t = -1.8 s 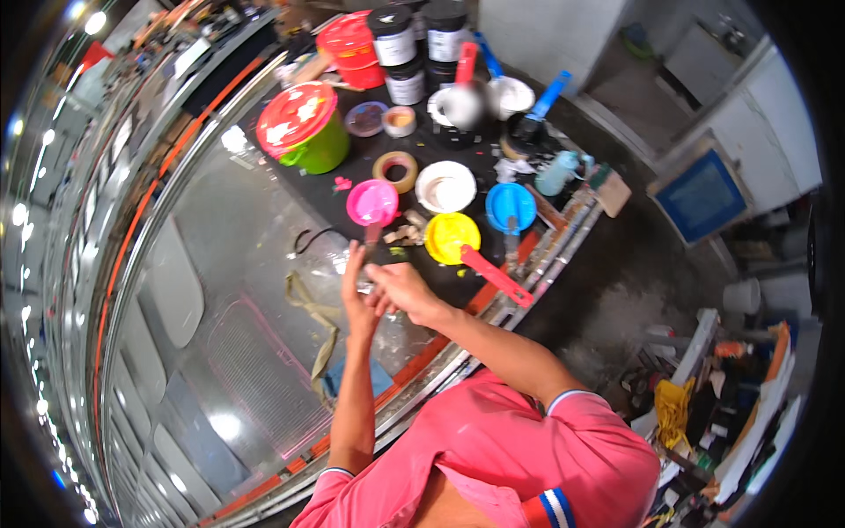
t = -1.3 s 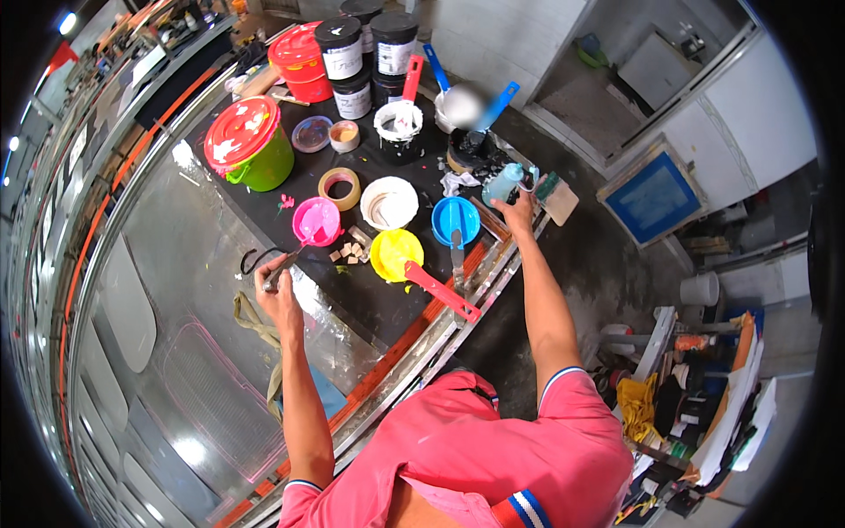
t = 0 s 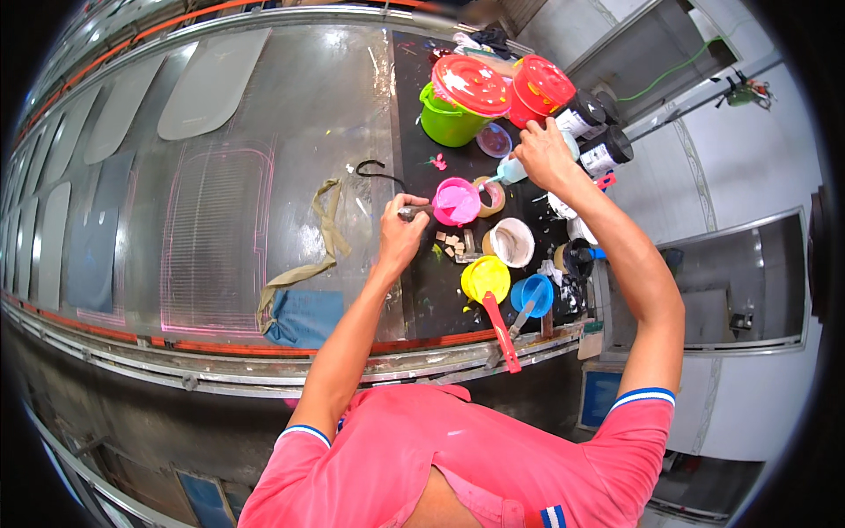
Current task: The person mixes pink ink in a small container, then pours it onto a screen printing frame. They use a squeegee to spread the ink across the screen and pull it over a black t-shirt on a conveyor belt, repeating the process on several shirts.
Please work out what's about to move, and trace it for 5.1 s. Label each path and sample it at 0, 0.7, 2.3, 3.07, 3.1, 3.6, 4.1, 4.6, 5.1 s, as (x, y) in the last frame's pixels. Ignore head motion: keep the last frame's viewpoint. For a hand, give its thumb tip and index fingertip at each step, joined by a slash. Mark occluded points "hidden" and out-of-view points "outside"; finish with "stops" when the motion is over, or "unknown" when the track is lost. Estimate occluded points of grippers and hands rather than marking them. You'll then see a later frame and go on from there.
light blue squeeze bottle: (523, 164) (517, 165) (499, 168) (502, 175) stops
right hand: (525, 157)/(525, 155) (519, 153)/(517, 151) (502, 148)/(501, 146) (508, 160)/(507, 158) (509, 161)/(508, 159) (499, 158)/(499, 158) (511, 166)/(508, 165) stops

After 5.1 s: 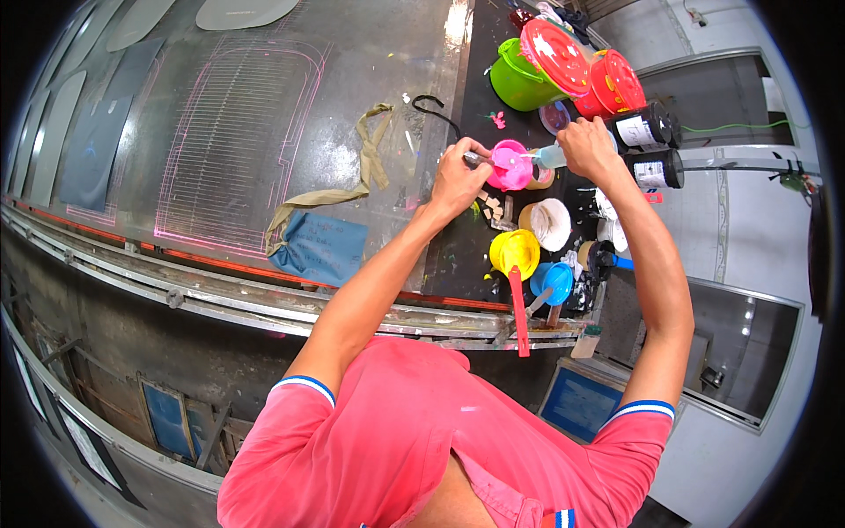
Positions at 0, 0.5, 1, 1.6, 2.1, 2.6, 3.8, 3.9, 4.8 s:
pink ink cup: (510, 165) (510, 165) (510, 165) (510, 165) (510, 165) (510, 165) (510, 165) (500, 173) (425, 251)
metal ink spatula: (485, 160) (485, 160) (483, 161) (484, 160) (487, 155) (488, 151) (486, 224) (482, 228) (475, 329)
light blue squeeze bottle: (561, 154) (561, 157) (562, 156) (565, 161) (576, 177) (596, 312) (589, 306) stops
left hand: (485, 163)/(483, 155) (487, 164)/(484, 155) (484, 165)/(483, 156) (483, 165)/(483, 155) (486, 160)/(488, 150) (489, 151)/(485, 144) (462, 152)/(465, 156) (470, 136)/(474, 150) (387, 217)/(422, 215)
right hand: (572, 148)/(569, 146) (568, 145)/(568, 146) (572, 146)/(571, 144) (576, 153)/(576, 150) (581, 194)/(586, 171) (589, 309)/(595, 311) (482, 232)/(472, 230) (478, 237)/(466, 234) (500, 360)/(505, 356)

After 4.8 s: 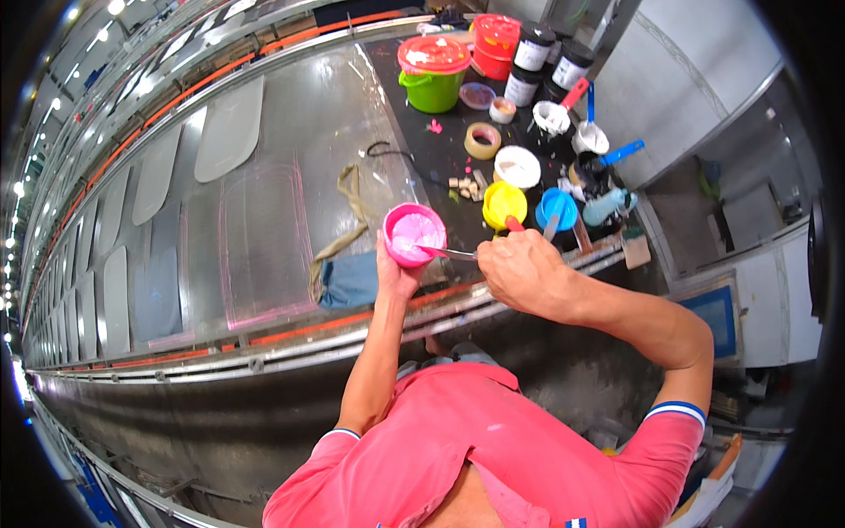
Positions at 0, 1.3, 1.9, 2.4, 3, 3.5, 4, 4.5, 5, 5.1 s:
pink ink cup: (413, 235) (650, 282) (700, 266) (715, 281) (728, 288) stops
metal ink spatula: (459, 255) (682, 318) (679, 282) (700, 305) (715, 315) (715, 321) stops
blue printing screen with pink-stained edges: hidden hidden hidden (770, 301) (770, 301) (765, 302) (758, 314) (752, 374) (738, 394) (734, 393)
left hand: (379, 230)/(406, 217) (640, 268)/(646, 274) (690, 254)/(692, 264) (700, 277)/(700, 274) (715, 282)/(714, 279) unknown
right hand: (497, 269)/(503, 267) (682, 317)/(678, 317) (710, 322)/(704, 325) (720, 338)/(723, 336) (706, 354)/(711, 347) (723, 339)/(729, 334) (720, 362)/(718, 361) (723, 430)/(722, 430) (703, 446)/(702, 451) (697, 448)/(697, 451)

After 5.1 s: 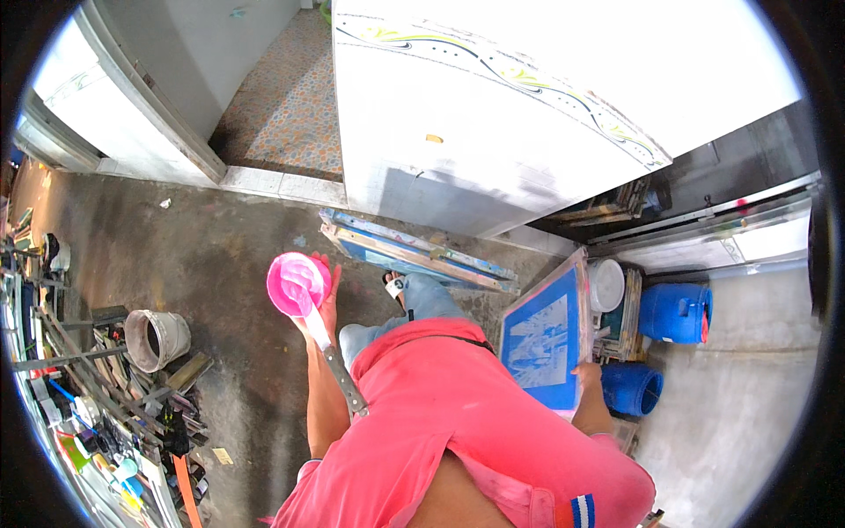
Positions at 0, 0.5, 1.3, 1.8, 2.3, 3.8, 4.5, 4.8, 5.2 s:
pink ink cup: (298, 284) (322, 262) (279, 333) (249, 399) (259, 430) (280, 407) (273, 403) (266, 396) (284, 379)
metal ink spatula: (327, 350) (343, 332) (316, 394) (299, 438) (313, 452) (292, 403) (282, 400) (268, 389) (281, 370)
blue printing screen with pink-stained edges: (544, 343) (529, 333) (496, 350) (326, 316) (195, 265) (267, 290) (253, 300) (303, 280) (306, 281)
left hand: (281, 288)/(297, 261) (302, 262)/(321, 238) (259, 339)/(277, 310) (238, 405)/(238, 378) (252, 437)/(244, 413) (280, 415)/(271, 405) (273, 412)/(263, 400) (266, 404)/(257, 393) (285, 389)/(278, 379)
right hand: (571, 377)/(580, 369) (542, 375)/(549, 372) (536, 398)/(540, 394) (434, 323)/(441, 316) (263, 265)/(266, 262) (324, 361)/(312, 352) (263, 241)/(254, 221) (300, 357)/(294, 350) (269, 322)/(264, 303)

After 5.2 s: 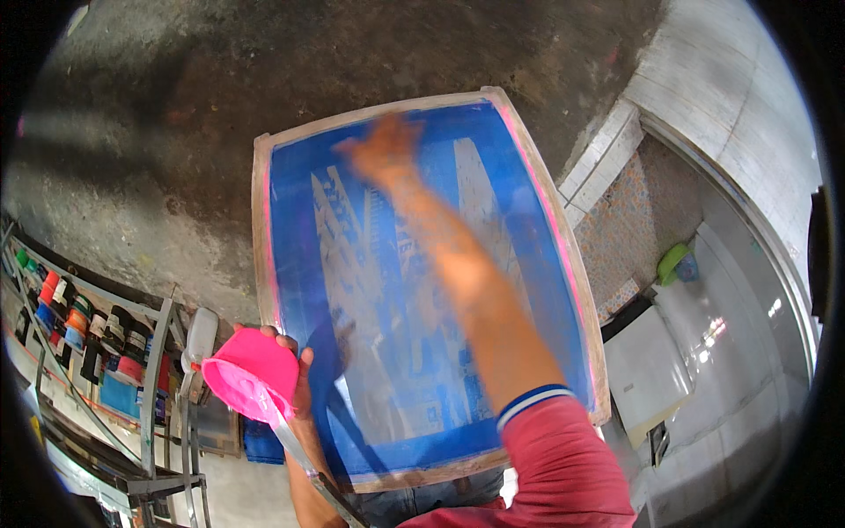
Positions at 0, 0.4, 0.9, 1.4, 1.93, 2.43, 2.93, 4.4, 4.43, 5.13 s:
pink ink cup: (251, 376) (243, 366) (217, 367) (222, 358) (232, 353) (211, 358) (221, 364) (198, 449) (200, 453) (188, 485)
metal ink spatula: (308, 466) (304, 461) (287, 473) (287, 474) (295, 461) (278, 455) (283, 458) (288, 526) outside outside
blue printing screen with pink-stained edges: (420, 284) (421, 287) (423, 287) (409, 283) (438, 308) (404, 282) (405, 288) (412, 324) (409, 329) (442, 372)
left hand: (228, 368)/(233, 327) (222, 350)/(226, 309) (187, 356)/(197, 305) (193, 348)/(214, 292) (206, 342)/(219, 288) (184, 347)/(191, 302) (199, 348)/(201, 310) (171, 440)/(166, 406) (172, 440)/(167, 408) (169, 484)/(155, 457)
right hand: (343, 143)/(383, 117) (507, 121)/(529, 114) (592, 364)/(572, 371) (489, 396)/(473, 393) (606, 358)/(619, 327) (365, 126)/(399, 108) (490, 118)/(525, 109) (419, 362)/(432, 316) (454, 353)/(476, 312) (381, 429)/(348, 413)

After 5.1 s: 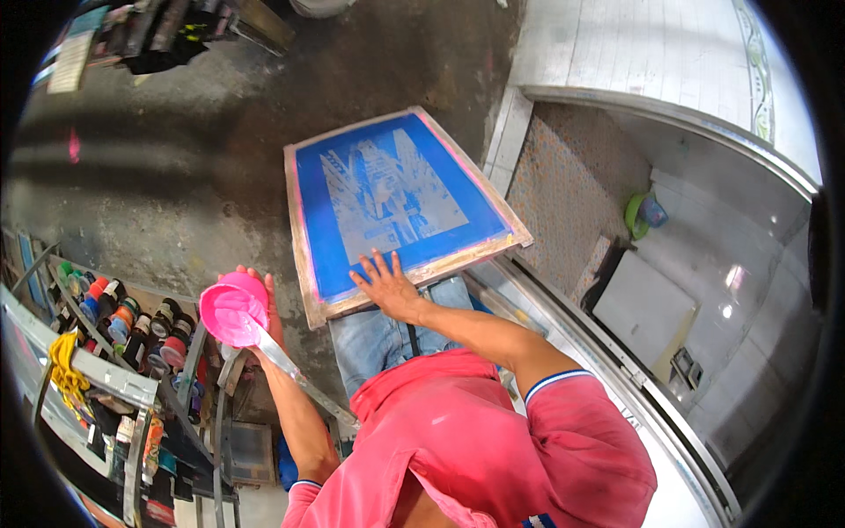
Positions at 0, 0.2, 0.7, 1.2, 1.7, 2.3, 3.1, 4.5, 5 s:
pink ink cup: (235, 310) (215, 326) (217, 323) (195, 323) (223, 345) (257, 307) (308, 376) (323, 216) (300, 233)
metal ink spatula: (297, 375) (283, 385) (288, 373) (274, 357) (299, 358) (353, 351) (392, 378) (413, 294) (399, 280)
blue printing screen with pink-stained edges: (393, 201) (397, 184) (557, 182) (549, 26) outside outside outside stops
left hand: (219, 310)/(221, 277) (200, 328)/(200, 292) (194, 336)/(200, 293) (179, 341)/(177, 294) (209, 365)/(196, 323) (241, 322)/(232, 272) (293, 380)/(274, 343) (268, 246)/(291, 194) (247, 268)/(263, 208)
right hand: (379, 293)/(354, 273) (391, 246)/(367, 219) (628, 225)/(634, 194) (623, 176)/(625, 155) (546, 93)/(543, 81) (463, 94)/(464, 111) (384, 30)/outside (472, 271)/(479, 234) (473, 256)/(485, 215)

